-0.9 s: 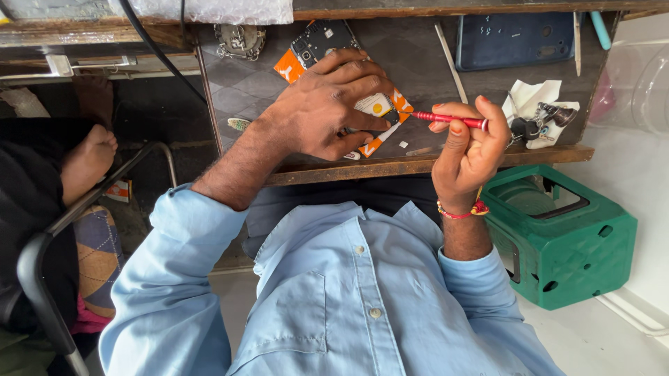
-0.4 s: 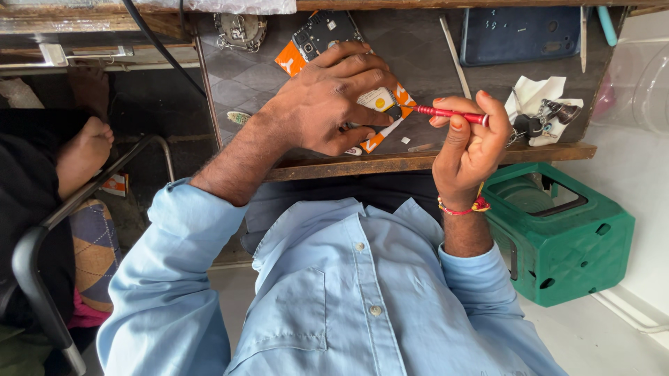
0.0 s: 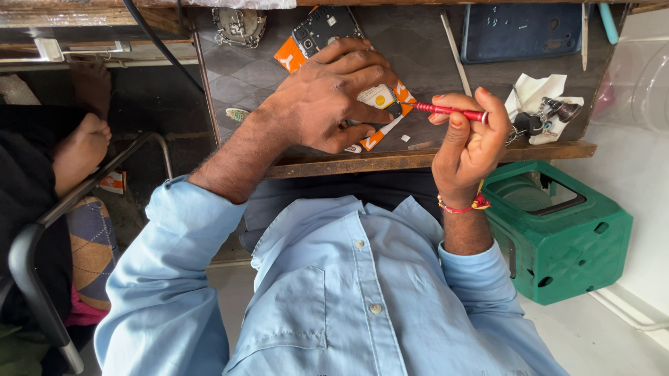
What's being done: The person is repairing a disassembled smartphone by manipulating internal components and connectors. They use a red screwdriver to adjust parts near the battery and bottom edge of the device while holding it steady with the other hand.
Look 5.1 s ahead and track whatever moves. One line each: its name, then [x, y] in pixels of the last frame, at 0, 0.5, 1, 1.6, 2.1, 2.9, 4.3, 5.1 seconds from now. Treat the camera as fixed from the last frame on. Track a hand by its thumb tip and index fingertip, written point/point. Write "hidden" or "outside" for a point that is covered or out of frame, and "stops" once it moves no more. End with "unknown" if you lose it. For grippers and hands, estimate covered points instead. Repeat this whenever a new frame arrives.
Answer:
red screwdriver: [445, 110] [445, 111] [437, 104] [416, 100] [410, 102] hidden hidden [515, 107]
right hand: [457, 114]/[480, 89] [455, 114]/[475, 93] [443, 93]/[460, 96] [422, 106]/[442, 97] [425, 98]/[440, 97] [425, 96]/[433, 93] [425, 101]/[440, 93] [518, 109]/[523, 109]

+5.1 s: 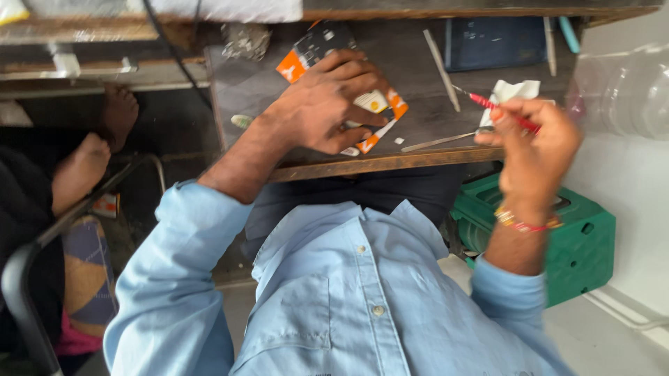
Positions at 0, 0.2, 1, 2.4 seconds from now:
red screwdriver: [491, 107] [469, 152] [507, 69] [389, 162]
left hand: [364, 137]/[383, 123] [368, 135]/[385, 123] [363, 129]/[385, 124] [352, 145]/[379, 140]
right hand: [494, 108]/[499, 108] [475, 153]/[478, 148] [506, 75]/[514, 70] [401, 168]/[403, 157]

